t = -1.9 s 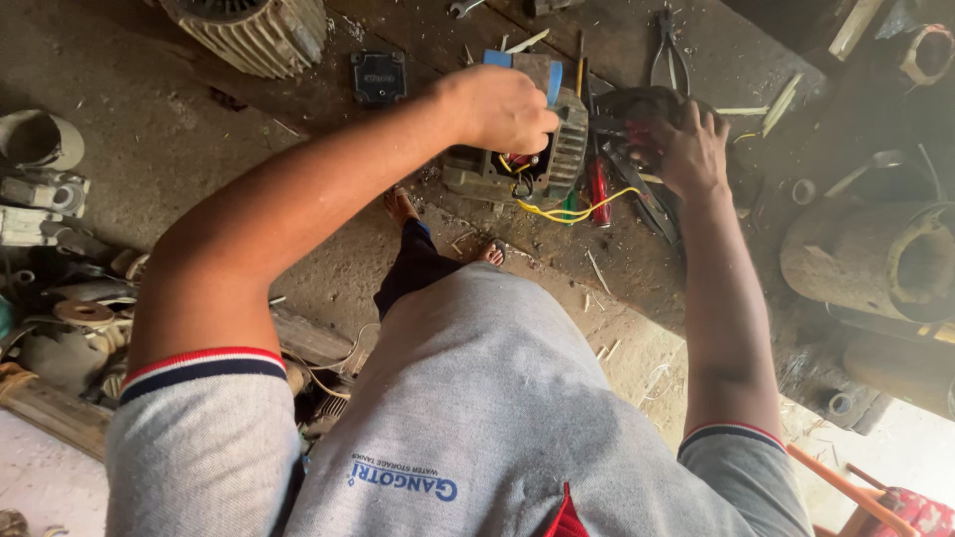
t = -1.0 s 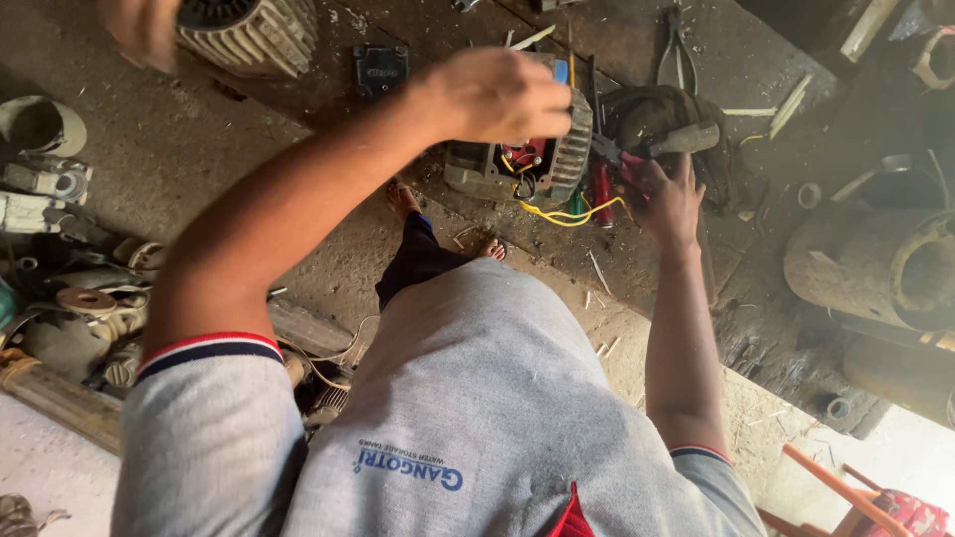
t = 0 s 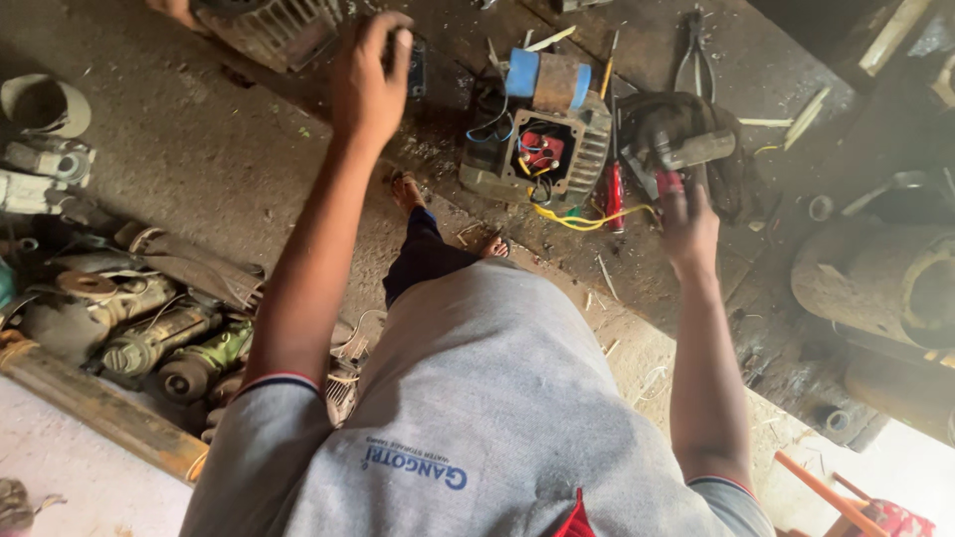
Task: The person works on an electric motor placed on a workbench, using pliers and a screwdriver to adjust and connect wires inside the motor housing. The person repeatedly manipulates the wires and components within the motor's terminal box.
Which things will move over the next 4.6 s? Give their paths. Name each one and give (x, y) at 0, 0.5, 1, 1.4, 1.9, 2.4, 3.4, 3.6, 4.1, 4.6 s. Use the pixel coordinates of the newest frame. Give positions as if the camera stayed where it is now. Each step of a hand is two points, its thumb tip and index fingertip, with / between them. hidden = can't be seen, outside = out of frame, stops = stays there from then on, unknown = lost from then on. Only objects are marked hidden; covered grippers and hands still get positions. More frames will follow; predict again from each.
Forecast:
red-handled pliers: (668, 179) (630, 179) (624, 149) (612, 132) (611, 171) (612, 189) (624, 192) stops
left hand: (406, 40)/(403, 24) (515, 84)/(509, 48) (511, 83)/(503, 48) (514, 84)/(503, 49) (517, 82)/(506, 47) (515, 81)/(506, 47) (562, 106)/(578, 104) (573, 105)/(567, 106) (581, 117)/(586, 105) (534, 124)/(553, 117)
right hand: (672, 191)/(673, 190) (629, 197)/(641, 173) (616, 164)/(615, 170) (608, 141)/(634, 158) (614, 198)/(617, 183) (627, 216)/(638, 197) (630, 223)/(637, 200) (628, 219)/(638, 199) (629, 218)/(638, 199) (632, 211)/(636, 190)

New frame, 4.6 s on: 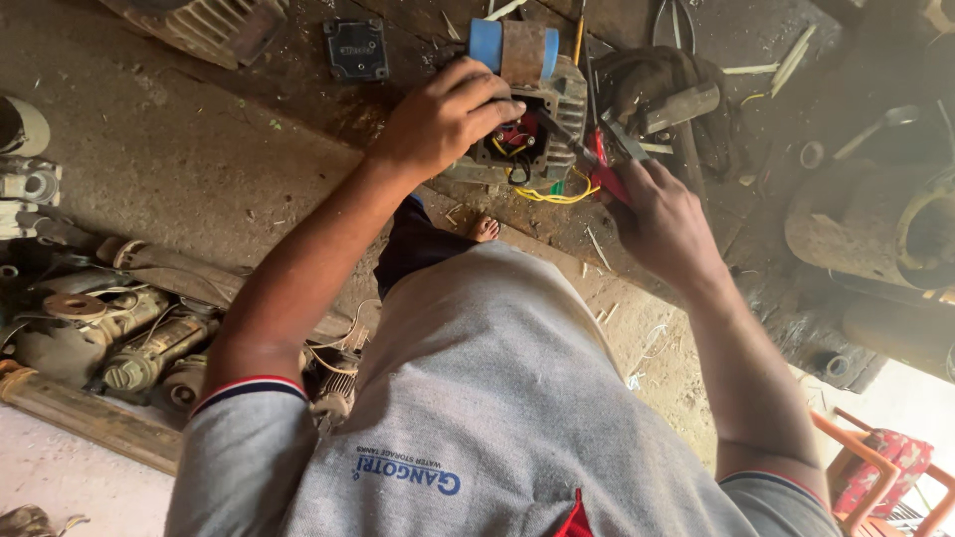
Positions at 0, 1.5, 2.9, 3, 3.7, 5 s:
red-handled pliers: (600, 173) (588, 136) (584, 131) (582, 130) (576, 131) (576, 142)
right hand: (609, 194)/(611, 171) (603, 155)/(605, 133) (609, 150)/(595, 124) (618, 144)/(600, 122) (588, 153)/(593, 132) (600, 160)/(596, 145)

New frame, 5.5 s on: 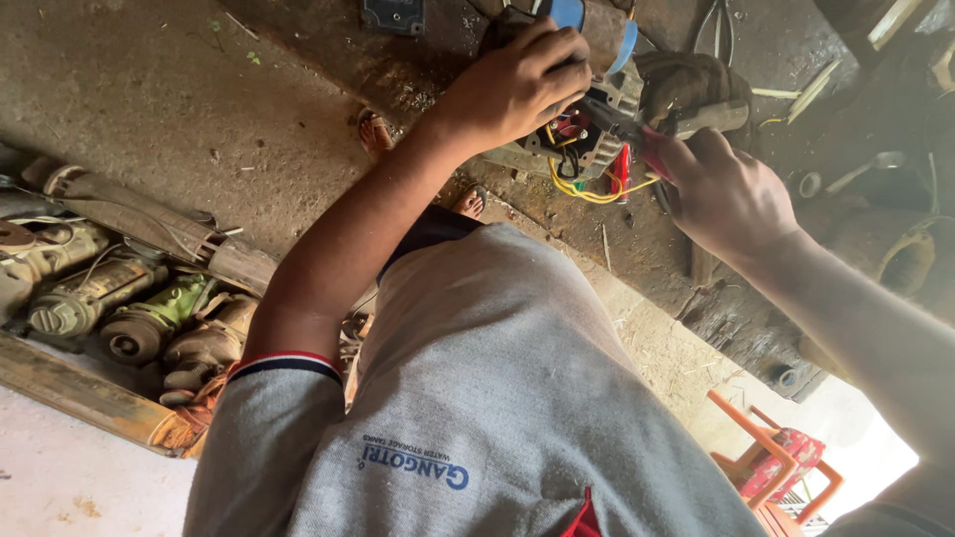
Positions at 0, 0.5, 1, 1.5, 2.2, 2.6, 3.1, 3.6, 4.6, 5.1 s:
red-handled pliers: (642, 140) (649, 152) (650, 155) (674, 160) (625, 172) (742, 180) (718, 209) (753, 173) stops
long red-handled screwdriver: (621, 164) (621, 164) (621, 164) (621, 164) (621, 164) (621, 164) (621, 164) (647, 156) (926, 219) (753, 191)
left hand: (573, 103)/(586, 77) (579, 97)/(589, 77) (565, 88)/(600, 66) (576, 79)/(591, 78) (580, 74)/(592, 71) (566, 96)/(573, 93) (560, 84)/(581, 83) (568, 75)/(587, 80) (571, 77)/(590, 76) (572, 79)/(581, 77)
right hand: (667, 172)/(659, 142) (665, 175)/(660, 153) (655, 183)/(648, 166) (661, 186)/(671, 165) (633, 202)/(620, 173) (682, 216)/(690, 199) (651, 225)/(674, 216) (652, 157)/(654, 141) outside (839, 266)/(795, 227)

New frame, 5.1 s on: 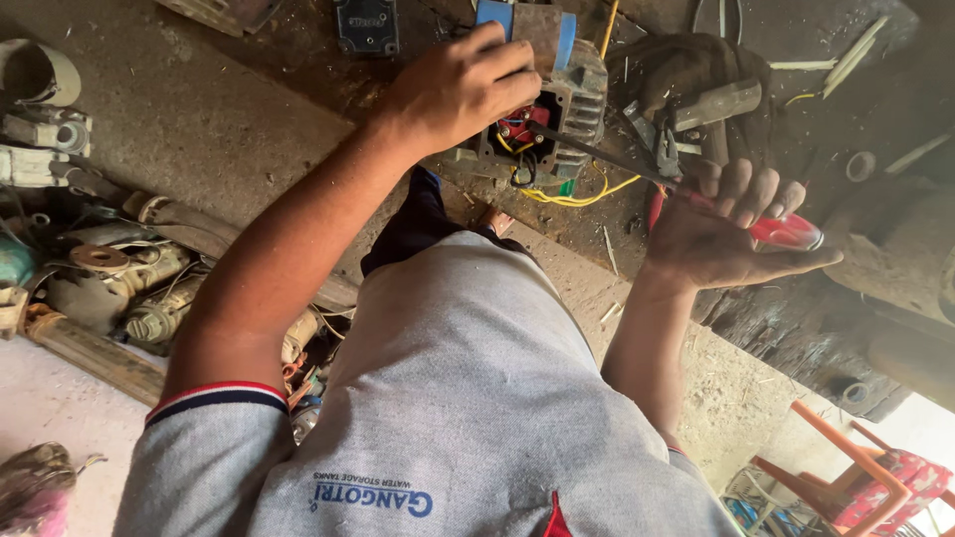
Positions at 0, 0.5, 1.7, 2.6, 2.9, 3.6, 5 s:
long red-handled screwdriver: (686, 191) (696, 187) (700, 189) (676, 188) (676, 186) (738, 239) (623, 219)
left hand: (520, 84)/(527, 81) (528, 92)/(528, 86) (524, 86)/(533, 82) (523, 86)/(535, 82) (522, 84)/(532, 81) (544, 103)/(547, 93) (535, 100)/(532, 83)
right hand: (843, 258)/(777, 218) (836, 248)/(776, 211) (854, 264)/(783, 219) (801, 259)/(759, 214) (811, 270)/(760, 227) (893, 315)/(845, 256) (624, 257)/(631, 240)

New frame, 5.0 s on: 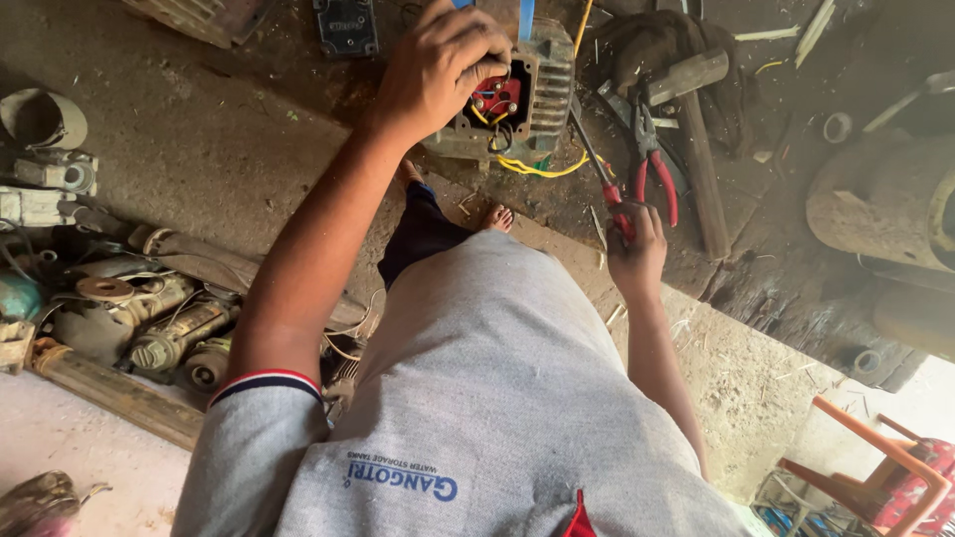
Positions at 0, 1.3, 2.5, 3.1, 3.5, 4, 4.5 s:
long red-handled screwdriver: (604, 179) (586, 137) (586, 125) (581, 135) (579, 136) (581, 146) (602, 155)
yellow and black motor wires: (495, 128) (495, 128) (495, 128) (495, 128) (495, 128) (495, 128) (498, 159)
left hand: (504, 69)/(499, 53) (492, 84)/(479, 79) (462, 101)/(449, 73) (477, 78)/(501, 62) (469, 83)/(458, 81) (437, 41)/(417, 25) (489, 150)/(499, 140)
right hand: (615, 226)/(619, 207) (585, 173)/(596, 142) (584, 170)/(597, 130) (583, 170)/(591, 134) (581, 174)/(589, 142) (583, 174)/(593, 146) (515, 210)/(519, 198)

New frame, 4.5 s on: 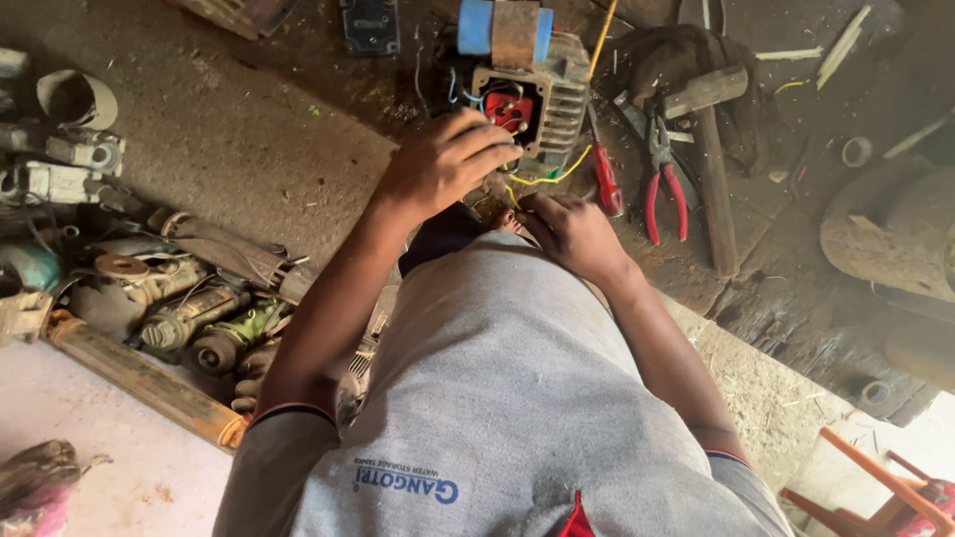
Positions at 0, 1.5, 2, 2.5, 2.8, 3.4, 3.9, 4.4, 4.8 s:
yellow and black motor wires: (507, 167) (510, 131) (516, 111) (513, 101) (509, 89) (512, 75) (515, 91) (514, 120) (513, 120)
left hand: (500, 158)/(510, 149) (505, 120)/(495, 120) (504, 84)/(496, 101) (504, 121)/(484, 102) (503, 106)/(488, 91) (498, 87)/(489, 86) (505, 111)/(499, 98) (507, 104)/(506, 91) (514, 128)/(499, 110)
right hand: (521, 218)/(526, 207) (511, 141)/(524, 122) (521, 113)/(527, 96) (519, 105)/(534, 96) (515, 101)/(527, 93) (517, 95)/(533, 86) (521, 102)/(530, 92) (536, 122)/(539, 112) (531, 110)/(538, 104)

